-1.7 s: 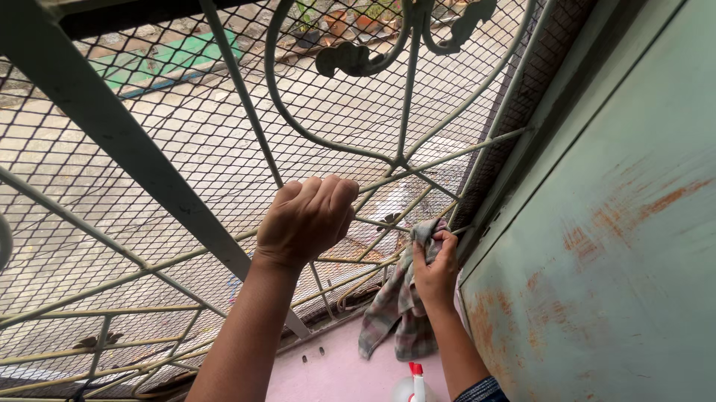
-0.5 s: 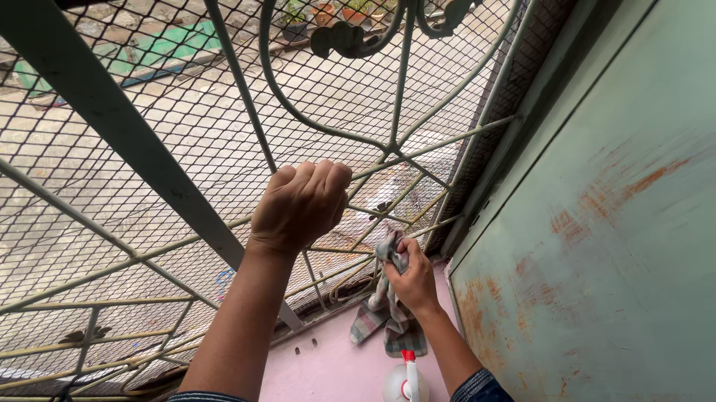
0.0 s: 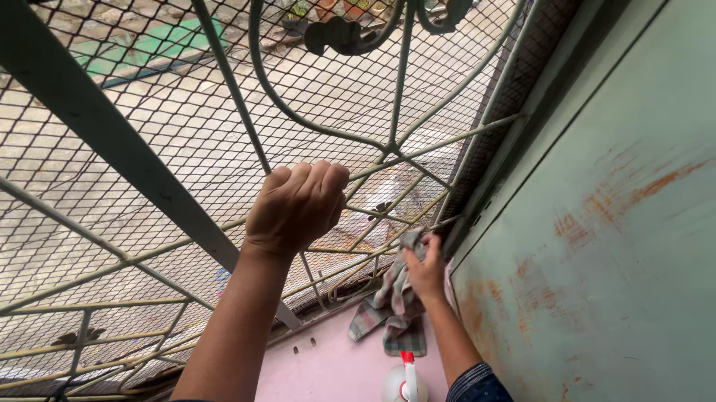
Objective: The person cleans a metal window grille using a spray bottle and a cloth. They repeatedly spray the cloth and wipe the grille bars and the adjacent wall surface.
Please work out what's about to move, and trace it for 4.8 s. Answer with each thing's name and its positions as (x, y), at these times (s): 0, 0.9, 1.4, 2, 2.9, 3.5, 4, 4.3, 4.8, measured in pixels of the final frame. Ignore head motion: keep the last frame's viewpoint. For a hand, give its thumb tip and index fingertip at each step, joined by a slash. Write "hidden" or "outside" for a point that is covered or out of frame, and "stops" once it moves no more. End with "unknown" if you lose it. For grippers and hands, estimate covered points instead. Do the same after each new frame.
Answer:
plaid cloth: (394, 299) (399, 294) (432, 228) (382, 269) (358, 321) (354, 309) (315, 314) (382, 306) (365, 298)
right hand: (408, 249)/(421, 241) (425, 235)/(447, 217) (448, 190)/(467, 173) (376, 270)/(385, 258) (288, 308)/(288, 289) (363, 277)/(365, 261) (313, 308)/(315, 291) (405, 258)/(417, 250) (375, 257)/(386, 251)

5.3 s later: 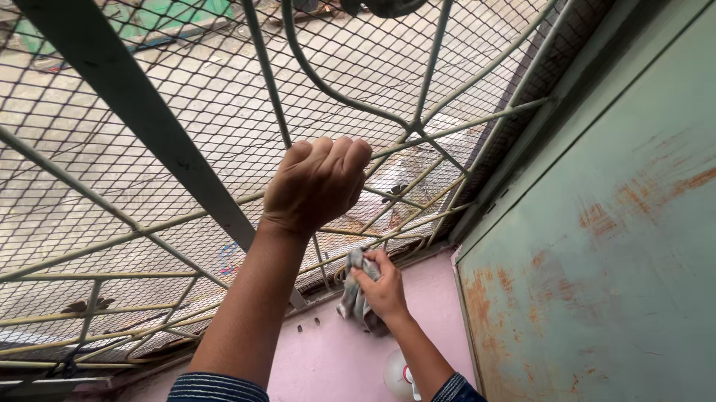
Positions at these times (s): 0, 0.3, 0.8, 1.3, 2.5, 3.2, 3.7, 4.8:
plaid cloth: (358, 293) (378, 278) (352, 291) (348, 284) (346, 287) (350, 284) (357, 279) (383, 279)
right hand: (357, 267)/(366, 258) (398, 244)/(407, 243) (354, 268)/(363, 263) (361, 258)/(374, 258) (366, 265)/(375, 266) (375, 262)/(386, 265) (389, 244)/(396, 244) (414, 230)/(422, 225)

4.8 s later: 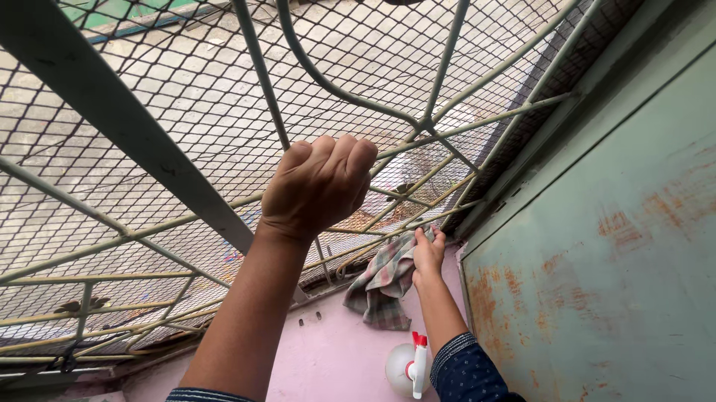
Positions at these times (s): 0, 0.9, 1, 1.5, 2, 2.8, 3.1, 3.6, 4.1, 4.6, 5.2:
plaid cloth: (386, 279) (402, 282) (405, 279) (381, 317) (329, 358) (355, 349) (356, 354) (346, 353) (346, 348) (348, 346) (354, 344)
white spray bottle with red nozzle: (411, 367) (411, 367) (411, 367) (411, 367) (411, 367) (411, 367) (411, 367) (409, 362) (407, 371) (403, 376) (400, 379)
left hand: (363, 153)/(355, 156) (363, 163)/(368, 164) (357, 173)/(371, 153) (364, 329)/(357, 297) (309, 312)/(303, 324) (345, 331)/(345, 299) (351, 346)/(338, 299) (341, 352)/(331, 305) (345, 351)/(338, 305) (346, 353)/(341, 304) (356, 355)/(352, 309)
right hand: (419, 230)/(428, 225) (442, 238)/(454, 231) (448, 249)/(462, 235) (398, 290)/(396, 270) (414, 370)/(427, 314) (397, 395)/(418, 333) outside/(406, 342) (398, 372)/(409, 324) (400, 387)/(379, 348) (398, 392)/(382, 361) (397, 394)/(378, 363)

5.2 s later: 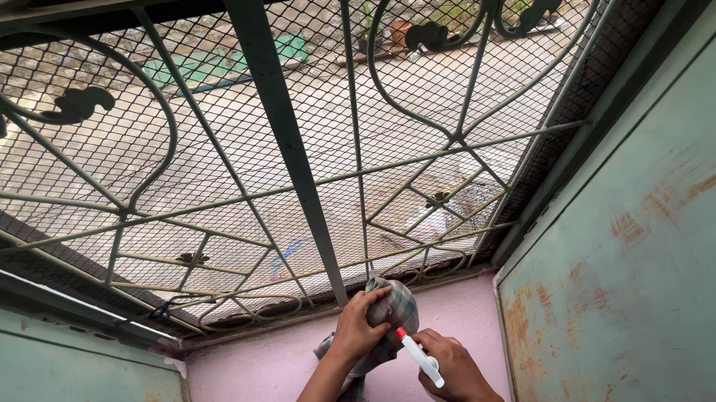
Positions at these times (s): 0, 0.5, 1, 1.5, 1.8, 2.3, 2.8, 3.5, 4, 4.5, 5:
plaid cloth: (389, 317) (385, 320) (385, 317) (387, 317) (388, 315) (391, 319) (396, 322) (392, 315) (380, 307) (350, 318) (335, 168)
left hand: (390, 327)/(389, 287) (388, 327)/(387, 289) (388, 326)/(388, 287) (389, 326)/(388, 287) (389, 326)/(389, 288) (390, 327)/(388, 286) (394, 320)/(392, 288) (388, 314)/(385, 286) (358, 305)/(363, 291) (340, 289)/(345, 270) (222, 91)/(234, 47)
right hand: (425, 367)/(409, 338) (426, 360)/(416, 333) (425, 362)/(413, 337) (425, 363)/(415, 339) (422, 362)/(412, 336) (418, 368)/(429, 319) (438, 383)/(441, 325) (417, 313)/(410, 309) (411, 290)/(401, 282) (366, 292)/(373, 272) (259, 106)/(272, 66)

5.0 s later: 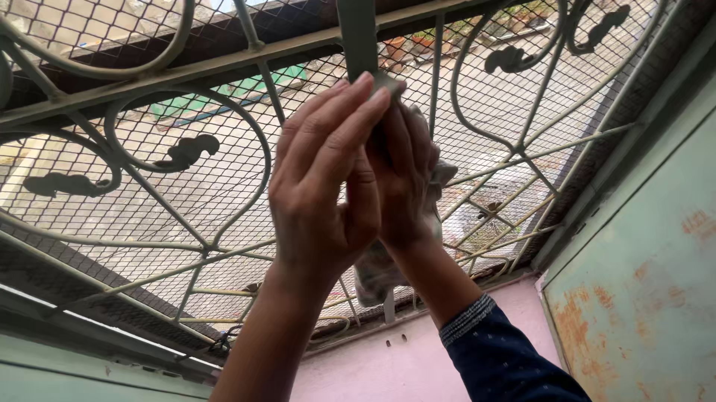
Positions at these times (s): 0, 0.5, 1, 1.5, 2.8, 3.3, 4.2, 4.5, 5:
plaid cloth: (431, 195) (422, 204) (413, 254) (379, 274) (387, 361) (376, 338) (430, 373) (439, 368) (433, 373)
left hand: (357, 137)/(377, 97) (446, 92)/(449, 81) (446, 88)/(447, 73) (443, 88)/(435, 83) (435, 127)/(432, 111) (439, 128)/(430, 114) (436, 344)/(418, 301) (432, 354)/(425, 333) (420, 339)/(414, 330)
right hand: (350, 141)/(366, 103) (374, 225)/(373, 205) (431, 232)/(434, 217) (385, 271)/(381, 257) (403, 342)/(388, 327) (391, 314)/(390, 302) (467, 321)/(448, 328) (476, 330)/(468, 333) (495, 310)/(491, 303)

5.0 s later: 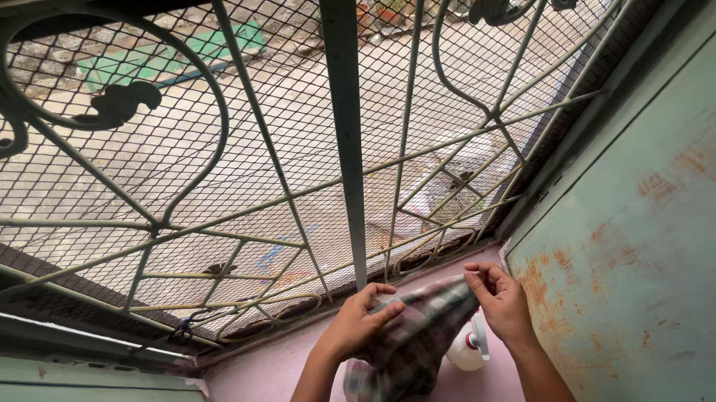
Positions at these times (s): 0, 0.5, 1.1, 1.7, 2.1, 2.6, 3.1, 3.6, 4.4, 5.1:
plaid cloth: (412, 337) (396, 349) (402, 339) (399, 340) (393, 335) (389, 334) (387, 334) (386, 337) (388, 336) (392, 340)
white spray bottle with red nozzle: (468, 346) (468, 346) (468, 346) (455, 332) (442, 340) (433, 346) (432, 348) (429, 347) (435, 343) (435, 344)
left hand: (399, 304)/(392, 298) (395, 307)/(394, 312) (389, 314)/(389, 278) (391, 321)/(379, 281) (378, 316)/(364, 276) (374, 319)/(364, 277) (365, 325)/(360, 278) (347, 291)/(365, 283) (334, 294)/(363, 283) (338, 297)/(370, 288)
right hand: (469, 275)/(465, 269) (405, 345)/(399, 320) (468, 332)/(480, 297) (442, 324)/(447, 295) (431, 341)/(419, 316) (422, 347)/(416, 331) (423, 352)/(417, 338) (418, 351)/(414, 337) (426, 347)/(417, 328) (424, 348)/(420, 331)

